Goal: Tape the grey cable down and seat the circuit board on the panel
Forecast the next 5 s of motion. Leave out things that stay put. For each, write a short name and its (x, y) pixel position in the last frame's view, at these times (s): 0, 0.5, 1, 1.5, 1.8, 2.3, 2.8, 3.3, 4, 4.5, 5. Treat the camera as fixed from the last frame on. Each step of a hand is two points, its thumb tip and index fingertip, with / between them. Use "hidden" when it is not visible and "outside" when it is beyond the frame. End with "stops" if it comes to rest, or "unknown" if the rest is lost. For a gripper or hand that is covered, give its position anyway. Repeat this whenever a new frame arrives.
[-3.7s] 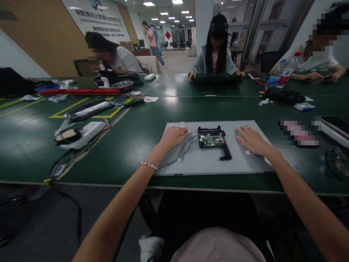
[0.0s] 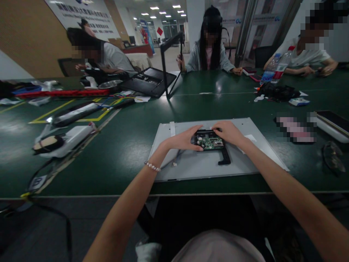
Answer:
grey cable: (176, 158) (176, 158) (176, 158) (176, 158) (176, 158) (176, 158) (176, 158) (176, 158) (176, 158) (176, 158) (187, 142)
white tape strip: (173, 129) (173, 129) (173, 130) (185, 143) (185, 150) (183, 149) hidden hidden (184, 152) stops
left hand: (202, 151)/(204, 126) (175, 123)/(174, 116) (173, 123)/(176, 121) (178, 136)/(179, 134) (180, 143)/(181, 141) (177, 142)/(179, 134) (183, 155)/(187, 153) (184, 154)/(185, 151) (185, 155)/(184, 147) (184, 153)/(185, 150) (180, 153)/(183, 151)
right hand: (215, 130)/(211, 131) (216, 128)/(211, 127) (219, 126)/(213, 124) (207, 137)/(197, 130) (195, 157)/(184, 158) (191, 156)/(188, 160) (191, 159)/(190, 160) (187, 189)/(186, 161) (190, 180)/(186, 163) (245, 151)/(238, 140) (260, 151)/(253, 138)

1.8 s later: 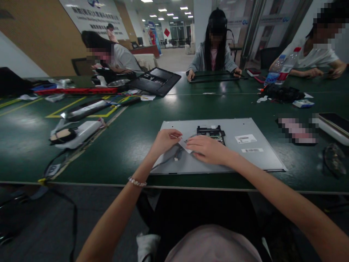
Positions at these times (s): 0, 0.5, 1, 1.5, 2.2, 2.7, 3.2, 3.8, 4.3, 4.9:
grey display panel: (212, 145) (212, 145) (212, 145) (212, 145) (212, 145) (212, 145) (209, 144) (186, 143) (166, 140) (153, 133)
green circuit board in black bracket: (211, 136) (211, 136) (211, 136) (211, 136) (211, 136) (211, 136) (209, 138) (186, 137) (164, 135) (152, 129)
grey cable: (177, 153) (177, 153) (177, 153) (177, 153) (177, 153) (177, 153) (188, 139) (152, 151) (129, 147) (117, 139)
white tape strip: (185, 146) (184, 144) hidden hidden (185, 147) (185, 147) (185, 147) (157, 147) (138, 143) (127, 135)
white tape strip: (214, 127) (214, 127) (214, 127) (214, 127) (214, 127) (214, 127) (213, 126) (191, 126) (172, 124) (160, 120)
left hand: (182, 139)/(183, 137) (178, 137)/(180, 130) (184, 150)/(188, 149) (185, 150)/(186, 147) (185, 150)/(184, 143) (184, 148)/(186, 145) (180, 148)/(183, 146) (178, 150)/(183, 148) (179, 152)/(184, 151) (180, 152)/(185, 151)
right hand: (195, 153)/(184, 152) (191, 152)/(188, 155) (191, 154)/(190, 156) (186, 181)/(186, 156) (189, 174)/(186, 158) (243, 149)/(237, 138) (259, 150)/(253, 138) (230, 150)/(223, 139) (204, 145)/(201, 136) (189, 138)/(187, 130)

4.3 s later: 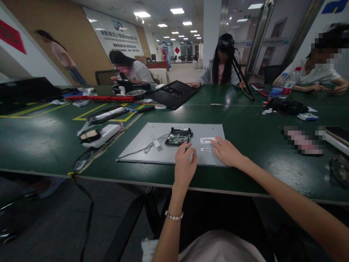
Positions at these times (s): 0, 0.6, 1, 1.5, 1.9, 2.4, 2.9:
grey display panel: (179, 143) (168, 136) stops
green circuit board in black bracket: (179, 138) (168, 133) (168, 130) (166, 131) (162, 123) stops
grey cable: (148, 147) (139, 140) (142, 136) (141, 136) (139, 130) (135, 137) (135, 137)
white tape strip: (156, 143) (147, 137) (148, 134) (148, 134) (167, 114) stops
white tape strip: (185, 129) (175, 125) (175, 122) (174, 122) (168, 117) stops
left hand: (193, 152)/(197, 152) (194, 153)/(198, 153) (194, 148)/(196, 144) (173, 138)/(166, 129) (169, 127)/(161, 122) (159, 128)/(150, 122) (145, 114)/(143, 117)
right hand: (215, 149)/(211, 141) (200, 142)/(198, 135) stops

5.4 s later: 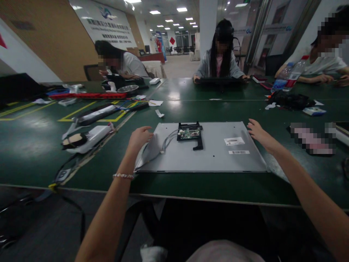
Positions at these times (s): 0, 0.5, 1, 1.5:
grey display panel: (201, 146) (211, 146) (216, 148) (216, 148)
green circuit board in black bracket: (189, 133) (201, 133) (205, 135) (205, 135)
grey cable: (164, 146) (177, 145) (183, 142) (183, 142)
right hand: (248, 123)/(248, 120) (249, 130)/(252, 123) (246, 137)/(247, 131) (250, 139)/(250, 133)

